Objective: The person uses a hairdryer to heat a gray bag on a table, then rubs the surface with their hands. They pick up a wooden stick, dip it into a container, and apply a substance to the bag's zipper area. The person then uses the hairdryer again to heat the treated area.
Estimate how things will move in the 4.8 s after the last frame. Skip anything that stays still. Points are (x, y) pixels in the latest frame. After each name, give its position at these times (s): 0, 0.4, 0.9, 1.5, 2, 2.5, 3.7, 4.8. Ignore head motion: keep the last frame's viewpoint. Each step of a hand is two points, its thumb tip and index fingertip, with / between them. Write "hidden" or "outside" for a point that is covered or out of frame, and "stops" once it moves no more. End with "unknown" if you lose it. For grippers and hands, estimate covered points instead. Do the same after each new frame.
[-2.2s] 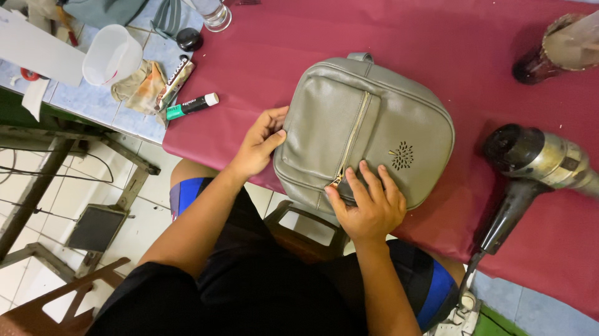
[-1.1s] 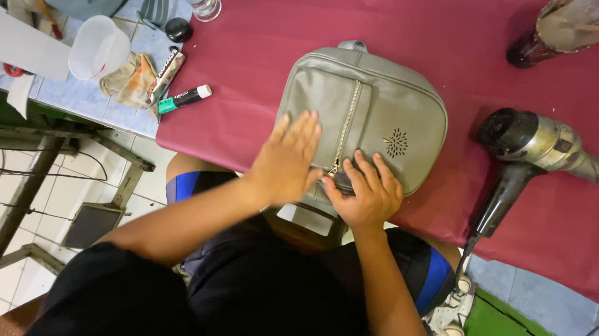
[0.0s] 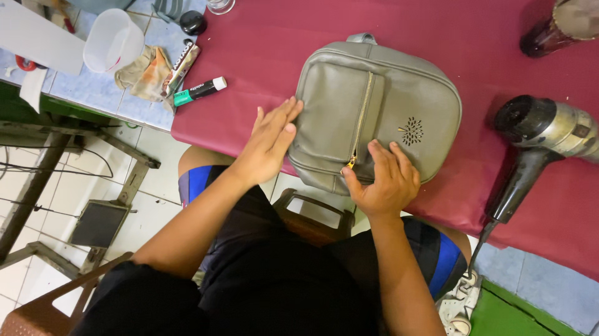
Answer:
left hand: (292, 126)/(298, 102) (311, 200)/(308, 163) (309, 177)/(307, 155) (322, 193)/(328, 161) (336, 193)/(333, 164) (309, 173)/(305, 154) (368, 97)/(361, 53) (344, 114)/(351, 70)
right hand: (346, 171)/(372, 146) (344, 169)/(370, 146) (346, 168)/(368, 147) (364, 166)/(368, 146) (360, 165)/(367, 147) (360, 166)/(366, 148) (361, 165)/(369, 149) (347, 112)/(384, 81)

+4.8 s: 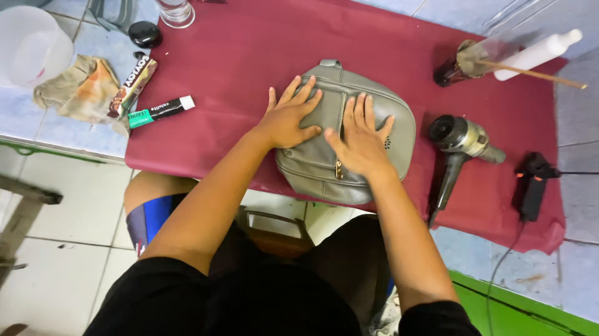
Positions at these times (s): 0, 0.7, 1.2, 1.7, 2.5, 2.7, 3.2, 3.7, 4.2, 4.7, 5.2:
left hand: (319, 132)/(320, 93) (320, 133)/(319, 95) (320, 134)/(321, 93) (321, 133)/(320, 96) (322, 133)/(322, 95) (323, 133)/(334, 103) (320, 150)/(335, 147) (322, 151)/(327, 147) stops
right hand: (327, 131)/(350, 103) (331, 116)/(352, 91) (327, 135)/(354, 107) (323, 167)/(349, 134) (337, 177)/(346, 163) (338, 171)/(357, 157) (333, 174)/(348, 159) (347, 153)/(355, 110) (347, 155)/(353, 113) (352, 147)/(362, 106) (353, 135)/(363, 94)

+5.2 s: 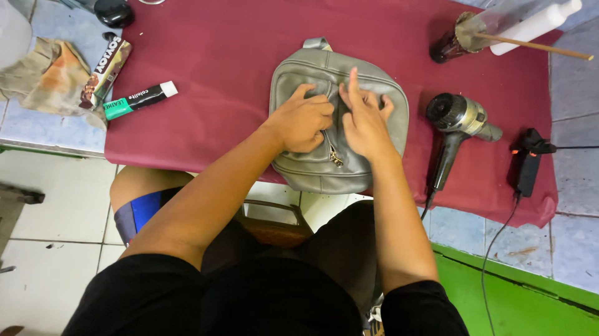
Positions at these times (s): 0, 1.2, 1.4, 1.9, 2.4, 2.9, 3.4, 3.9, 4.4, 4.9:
left hand: (318, 136)/(318, 132) (317, 130)/(340, 104) (317, 125)/(316, 121) (322, 183)/(326, 171) (323, 181)/(326, 172) (324, 182)/(324, 175) (326, 180)/(327, 171) (325, 180)/(328, 170) (322, 183)/(320, 177) (317, 107)/(308, 70)
right hand: (350, 119)/(359, 74) (333, 170)/(335, 156) (329, 167)/(329, 153) (332, 162)/(337, 159) (334, 150)/(340, 148) (336, 137)/(339, 136) (335, 130)/(336, 129) (339, 72)/(343, 64) (329, 171)/(321, 152) (317, 167)/(330, 137)

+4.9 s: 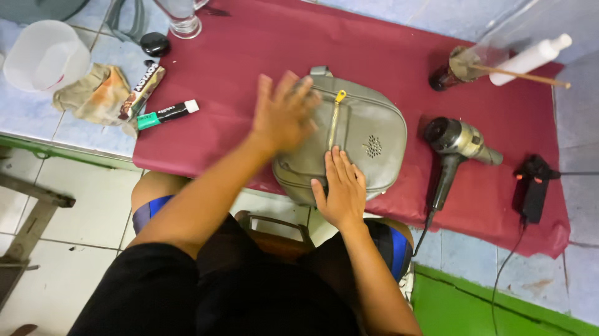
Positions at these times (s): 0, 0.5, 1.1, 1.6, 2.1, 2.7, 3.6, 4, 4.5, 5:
gray leather backpack: (338, 137) (338, 141) (334, 141) (333, 128) (332, 128) (307, 130) (307, 127) stops
left hand: (316, 126)/(309, 94) (297, 110)/(292, 83) (283, 126)/(279, 108) (337, 253)/(336, 207) (320, 167)/(329, 141) (334, 172)/(338, 154) (334, 160)/(334, 155) (335, 161)/(335, 154) (317, 168)/(318, 150) (318, 165)/(316, 153)
right hand: (314, 181)/(327, 153) (327, 188)/(333, 176) (360, 189)/(376, 182) (395, 100)/(401, 84) (352, 174)/(373, 153) (373, 160)/(384, 153) (337, 172)/(369, 144) (348, 162)/(365, 145) (346, 158)/(363, 146) (348, 157)/(363, 145)

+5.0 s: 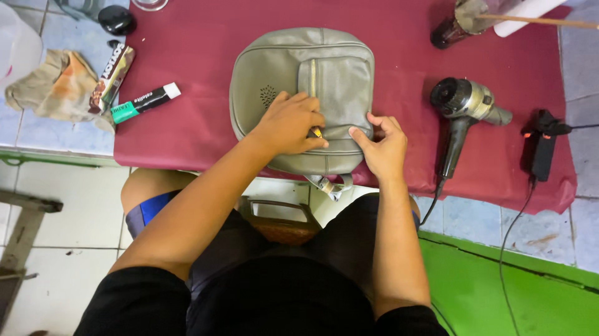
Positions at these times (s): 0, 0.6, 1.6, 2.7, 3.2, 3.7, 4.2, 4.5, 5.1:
long wooden paintbrush: (535, 20) (535, 20) (542, 18) (516, 38) (560, 85) (397, 192) (384, 186) (384, 199) (414, 198)
left hand: (321, 144)/(318, 131) (325, 132)/(323, 130) stops
right hand: (352, 132)/(367, 117) (357, 125)/(368, 117) (538, 14)/(526, 16) (507, 43)/(506, 31) (568, 91)/(562, 90) (414, 196)/(405, 192) (397, 189)/(391, 185) (387, 201)/(380, 195) (416, 201)/(408, 196)

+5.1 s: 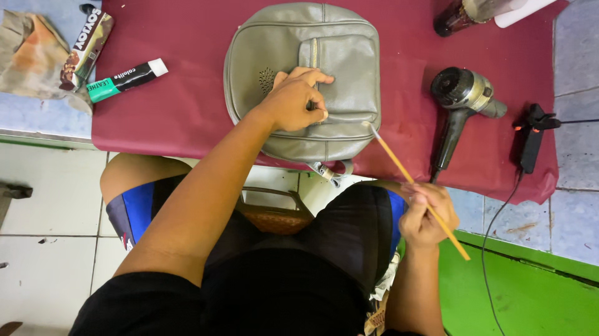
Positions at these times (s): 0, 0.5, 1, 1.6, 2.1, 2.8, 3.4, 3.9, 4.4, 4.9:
long wooden paintbrush: (417, 190) (394, 191) (389, 189) (379, 186) (408, 192) (425, 191) (435, 185) (427, 190) (418, 192) (380, 187)
right hand: (417, 194)/(409, 188) (397, 196)/(389, 191) (387, 189)/(378, 185) (382, 189)/(373, 185) (411, 193)/(401, 187) (432, 191)/(422, 187) (443, 186)/(432, 183) (432, 192)/(423, 188) (416, 194)/(407, 189) (384, 192)/(376, 188)

